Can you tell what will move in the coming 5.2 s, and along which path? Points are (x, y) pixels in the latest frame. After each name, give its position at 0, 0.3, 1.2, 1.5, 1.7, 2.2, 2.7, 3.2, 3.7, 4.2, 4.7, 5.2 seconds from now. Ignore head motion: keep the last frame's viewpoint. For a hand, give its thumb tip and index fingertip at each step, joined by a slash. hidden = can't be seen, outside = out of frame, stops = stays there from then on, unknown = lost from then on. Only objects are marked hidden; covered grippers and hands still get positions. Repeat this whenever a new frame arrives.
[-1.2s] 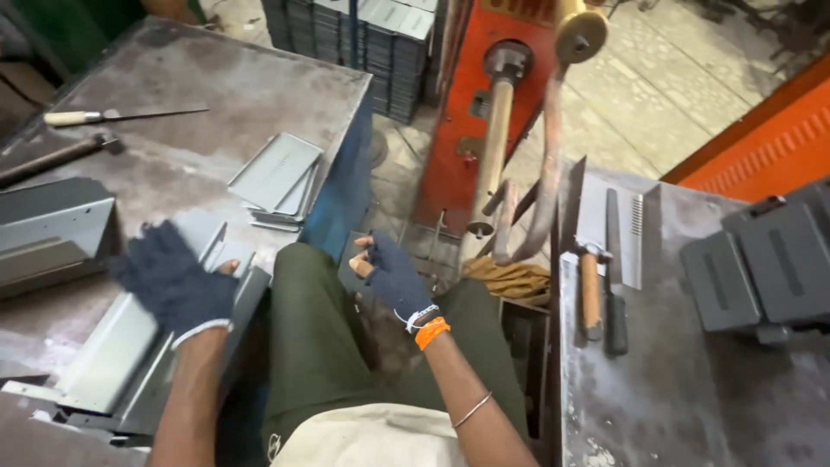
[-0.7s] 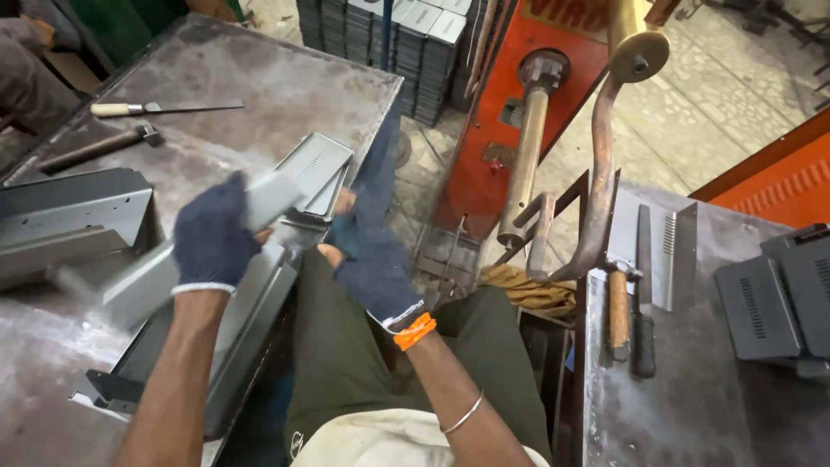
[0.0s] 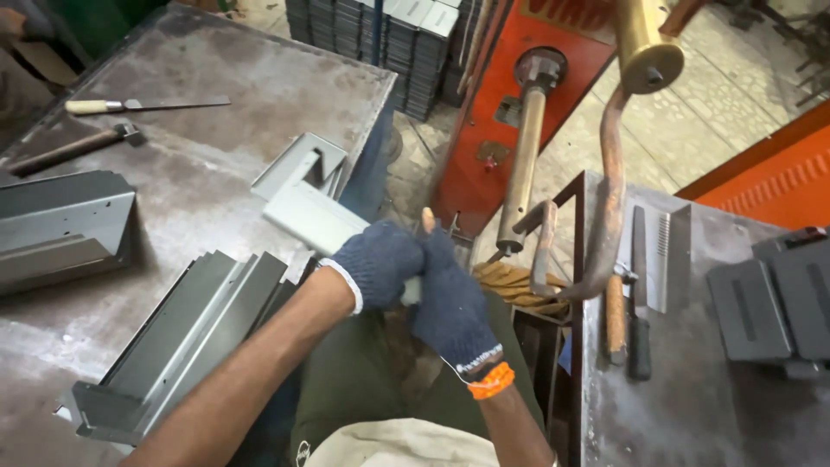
large grey bent sheet-metal panel with holes: (335, 230) (383, 240) (405, 255) (450, 220) (659, 145) (787, 307) (618, 310) (620, 316) (632, 287) (637, 252) (639, 243) (641, 241)
small grey vented metal plate: (298, 163) (298, 163) (329, 156) (278, 188) (334, 248) (436, 278) (501, 322) (519, 341) (538, 310) (560, 274) (558, 271) (554, 250)
left hand: (395, 285)/(411, 266) (394, 252)/(441, 208) (318, 162)/(315, 150) (283, 190)/(295, 190) (328, 244)/(350, 242) (419, 285)/(462, 298) (468, 295)/(493, 327) (490, 294)/(504, 306) (537, 390)/(483, 284) (557, 346)/(500, 244) (552, 346)/(503, 228) (560, 341)/(515, 221)
right hand: (405, 302)/(430, 216) (421, 310)/(443, 249) (411, 304)/(451, 254) (442, 306)/(502, 253) (550, 367)/(617, 311) (760, 378)/(757, 343) (580, 380)/(579, 361) (585, 385)/(579, 368) (608, 366)/(613, 341) (619, 291)/(626, 282) (612, 287)/(616, 283) (592, 290)/(597, 285)

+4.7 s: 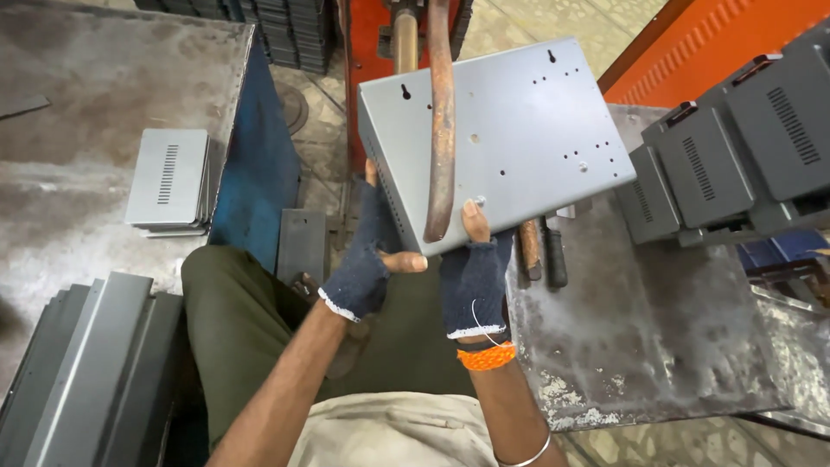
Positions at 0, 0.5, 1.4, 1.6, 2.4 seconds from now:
large grey bent sheet-metal panel with holes: (493, 140) (498, 137) (510, 163) stops
small grey vented metal plate: (386, 192) (392, 179) (478, 274) (470, 266) (479, 275)
left hand: (434, 267)/(366, 158) (438, 261)/(376, 148) (397, 220)/(425, 190) (404, 215)/(428, 193) (405, 225)/(423, 209)
right hand: (469, 193)/(478, 188) (463, 201)/(470, 195) (561, 219)/(550, 211) (557, 228)/(553, 215) (546, 224)/(546, 213)

